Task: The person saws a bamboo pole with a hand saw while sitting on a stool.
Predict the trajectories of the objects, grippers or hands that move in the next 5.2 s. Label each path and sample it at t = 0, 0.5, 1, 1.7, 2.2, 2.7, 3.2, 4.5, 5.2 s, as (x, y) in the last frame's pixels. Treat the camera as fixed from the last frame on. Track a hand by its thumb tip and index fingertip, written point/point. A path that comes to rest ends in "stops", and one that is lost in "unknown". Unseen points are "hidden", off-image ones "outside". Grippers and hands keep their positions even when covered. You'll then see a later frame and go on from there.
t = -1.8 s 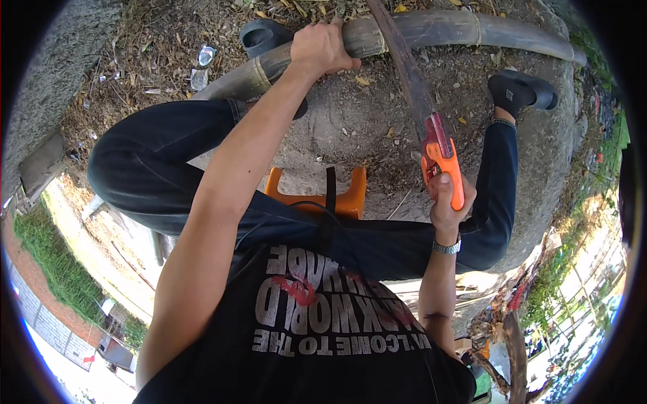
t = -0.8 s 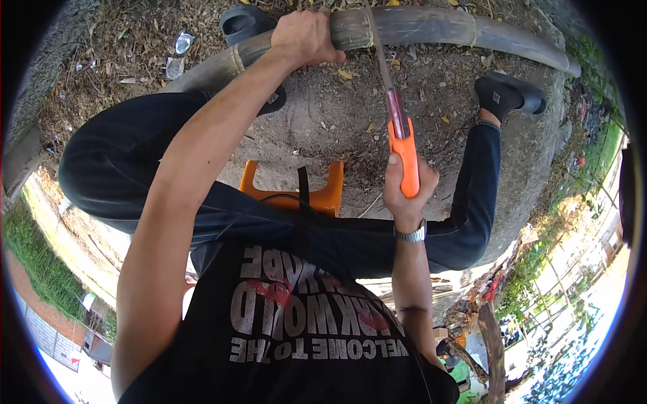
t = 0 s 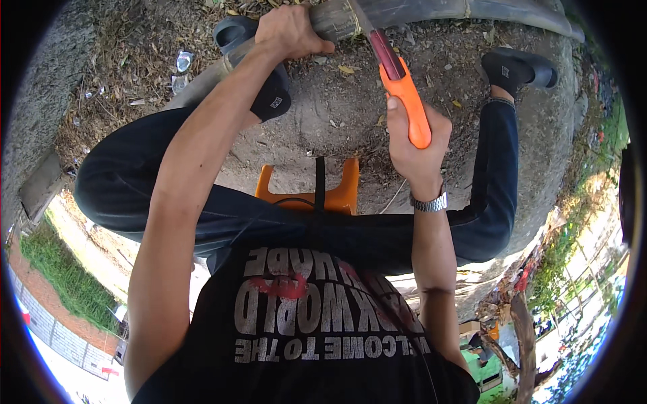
hand saw with orange handle: (386, 56) (409, 114) (411, 125) (403, 123) (393, 78) (407, 153) (370, 65) (418, 54) (464, 112)
left hand: (331, 46)/(308, 11) (332, 52)/(301, 34) (329, 48)/(298, 30) (331, 49)/(300, 28) (333, 47)/(306, 21) (328, 48)/(299, 20) (336, 46)/(317, 8) (334, 48)/(313, 16) (322, 56)/(303, 20)
right hand: (393, 114)/(399, 123) (406, 153)/(407, 157) (421, 173)/(415, 156) (401, 164)/(402, 158) (388, 142)/(391, 153) (389, 177)/(397, 164) (374, 126)/(382, 132) (440, 102)/(435, 101) (461, 194)/(462, 178)

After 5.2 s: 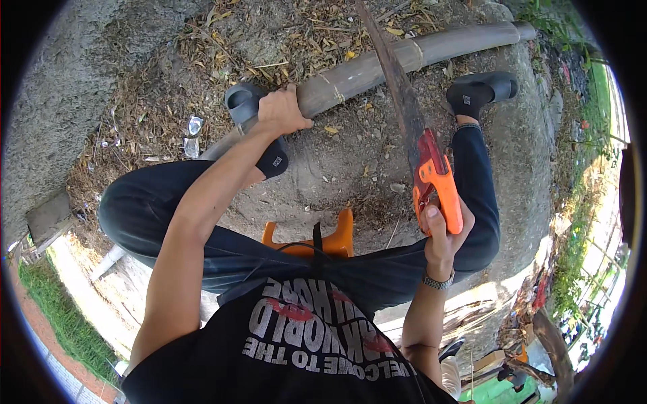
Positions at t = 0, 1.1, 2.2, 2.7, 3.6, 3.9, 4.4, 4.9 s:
hand saw with orange handle: (418, 136) (385, 129) (396, 131) (361, 118) (374, 129) (377, 129) (379, 129) (372, 118)
left hand: (308, 120)/(289, 91) (305, 117)/(289, 87) (301, 113)/(290, 87) (306, 115)/(288, 77) (312, 108)/(294, 74) (314, 107)/(296, 77) (311, 105)/(292, 80) (310, 106)/(290, 83)
right hand: (430, 202)/(431, 193) (420, 176)/(412, 180) (415, 180)/(412, 182) (372, 161)/(374, 165) (387, 176)/(387, 173) (391, 169)/(391, 163) (401, 173)/(403, 174) (399, 160)/(404, 169)

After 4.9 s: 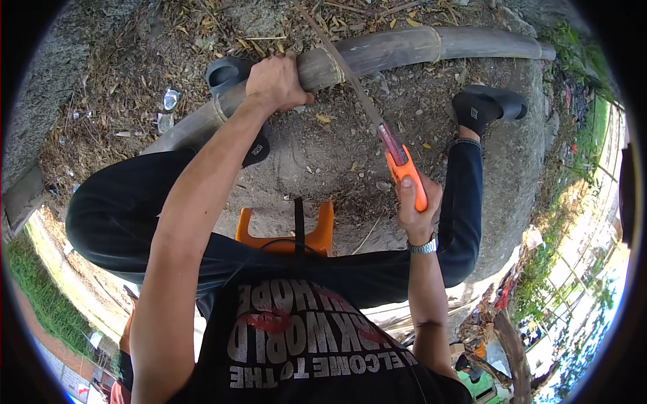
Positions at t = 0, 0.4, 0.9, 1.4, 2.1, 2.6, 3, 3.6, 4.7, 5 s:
hand saw with orange handle: (379, 123) (378, 115) (390, 141) (370, 89) (381, 100) (385, 149) (391, 184) (346, 91) (352, 99) (365, 146)
long gray bamboo pole: (336, 64) (331, 62) (329, 62) (327, 62) (329, 62) (331, 66) (347, 78) (342, 77) (340, 60) (340, 57)
left hand: (308, 94)/(288, 64) (305, 92)/(288, 62) (311, 95)/(289, 68) (309, 91)/(289, 64) (310, 90)/(289, 58) (306, 93)/(284, 63) (313, 95)/(290, 61) (311, 89)/(287, 55) (300, 81)/(292, 46) (306, 89)/(296, 61)
right hand: (400, 176)/(403, 185) (398, 176)/(395, 177) (413, 190)/(405, 201) (398, 142)/(395, 153) (402, 150)/(399, 156) (397, 197)/(390, 191) (393, 208)/(387, 204) (359, 140)/(362, 150) (351, 139)/(354, 147) (364, 206)/(361, 206)

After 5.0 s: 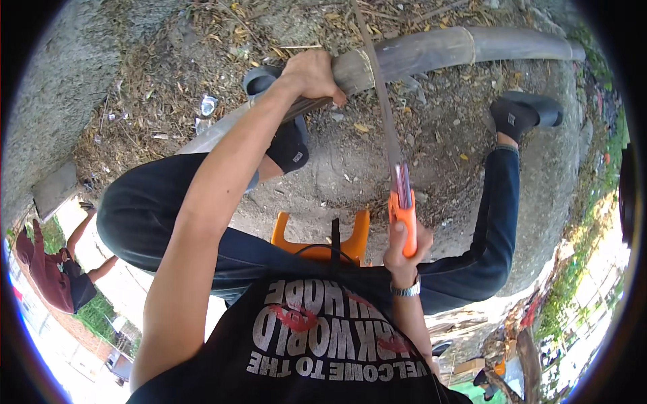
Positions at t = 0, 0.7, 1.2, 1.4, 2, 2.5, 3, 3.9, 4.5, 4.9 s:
hand saw with orange handle: (396, 157) (477, 187) (430, 181) (426, 170) (425, 149) (397, 152) (391, 151) (436, 88) (422, 133) (427, 140)
long gray bamboo pole: (366, 68) (377, 112) (377, 112) (377, 112) (365, 71) (360, 61) (356, 53) (372, 77) (370, 75) (368, 72)
left hand: (337, 98)/(326, 69) (87, 64)/(68, 88) unknown
right hand: (395, 217)/(392, 216) (441, 243)/(445, 235) (406, 227)/(411, 224) (405, 220)/(408, 214) (412, 220)/(409, 215) (405, 220)/(401, 219) (389, 213)/(393, 217) (446, 156)/(440, 144) (443, 191)/(439, 183) (446, 199)/(446, 189)

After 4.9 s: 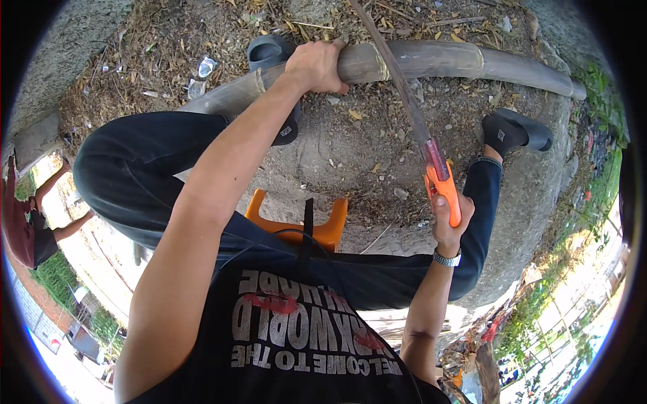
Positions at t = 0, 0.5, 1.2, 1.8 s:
hand saw with orange handle: (425, 136) (414, 102) (426, 126) (410, 95)
right hand: (434, 196)/(435, 187) (423, 162)/(427, 163) (439, 184)/(438, 188) (423, 154)/(424, 153)

